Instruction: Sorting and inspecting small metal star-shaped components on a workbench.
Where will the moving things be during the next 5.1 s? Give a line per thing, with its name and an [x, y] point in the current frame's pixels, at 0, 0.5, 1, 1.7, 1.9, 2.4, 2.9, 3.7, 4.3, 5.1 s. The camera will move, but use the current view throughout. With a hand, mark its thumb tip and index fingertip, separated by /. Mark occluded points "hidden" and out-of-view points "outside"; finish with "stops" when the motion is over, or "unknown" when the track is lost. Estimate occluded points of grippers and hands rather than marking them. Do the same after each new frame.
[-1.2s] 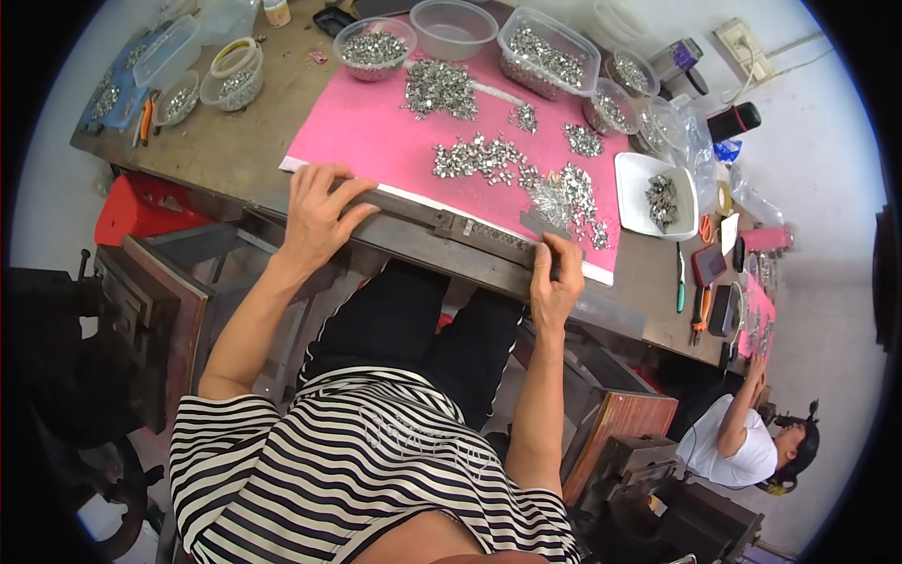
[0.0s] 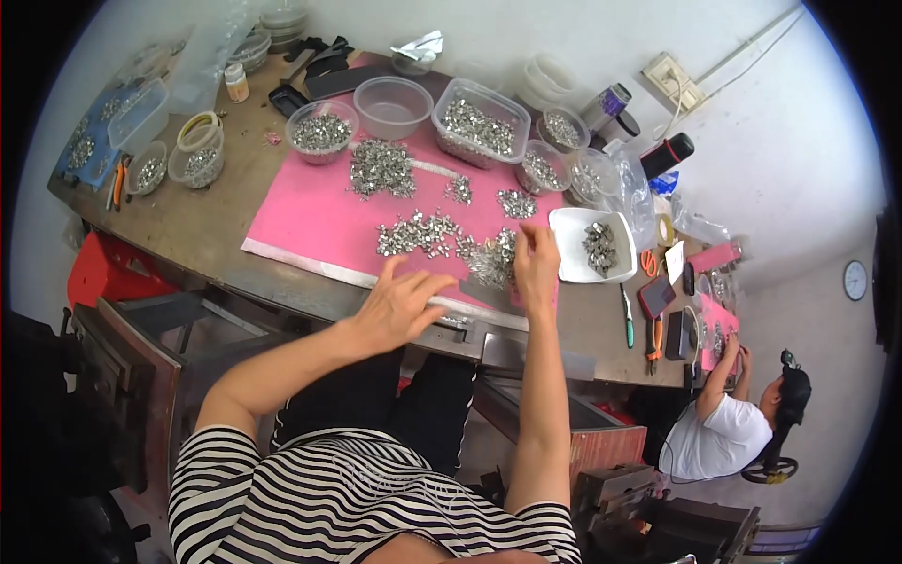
long narrow metal jig bar: [440, 316] [440, 316] [440, 316] [434, 315] [430, 317] [429, 316] [430, 313] [421, 310] stops
left hand: [442, 310]/[451, 286] [443, 195]/[438, 191] [440, 250]/[437, 245] [441, 300]/[441, 293] [448, 314]/[448, 309] [446, 315]/[447, 311] [443, 320]/[449, 308] [444, 191]/[441, 185] [436, 201]/[436, 198] [429, 268]/[427, 262]
right hand: [520, 233]/[522, 227] [513, 216]/[516, 217] [503, 234]/[504, 234] [457, 293]/[461, 287] [470, 291]/[475, 287] [471, 316]/[474, 314] [463, 317]/[468, 314] [453, 318]/[463, 317] [476, 265]/[476, 261] [455, 273]/[460, 271]

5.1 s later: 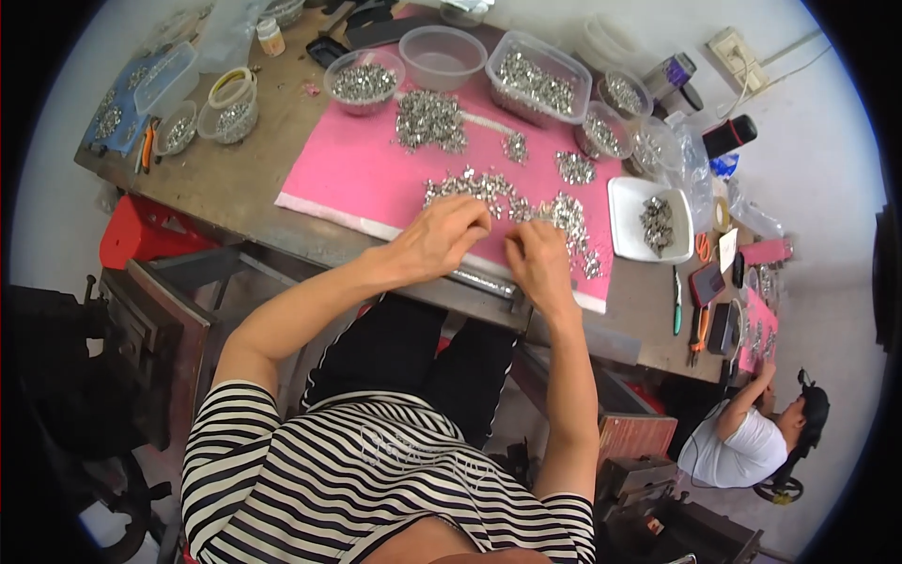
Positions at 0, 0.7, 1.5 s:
left hand: [481, 232]/[480, 225] [493, 288]/[495, 279] [463, 268]/[478, 251]
right hand: [508, 239]/[514, 237] [535, 269]/[538, 266] [494, 286]/[498, 281]

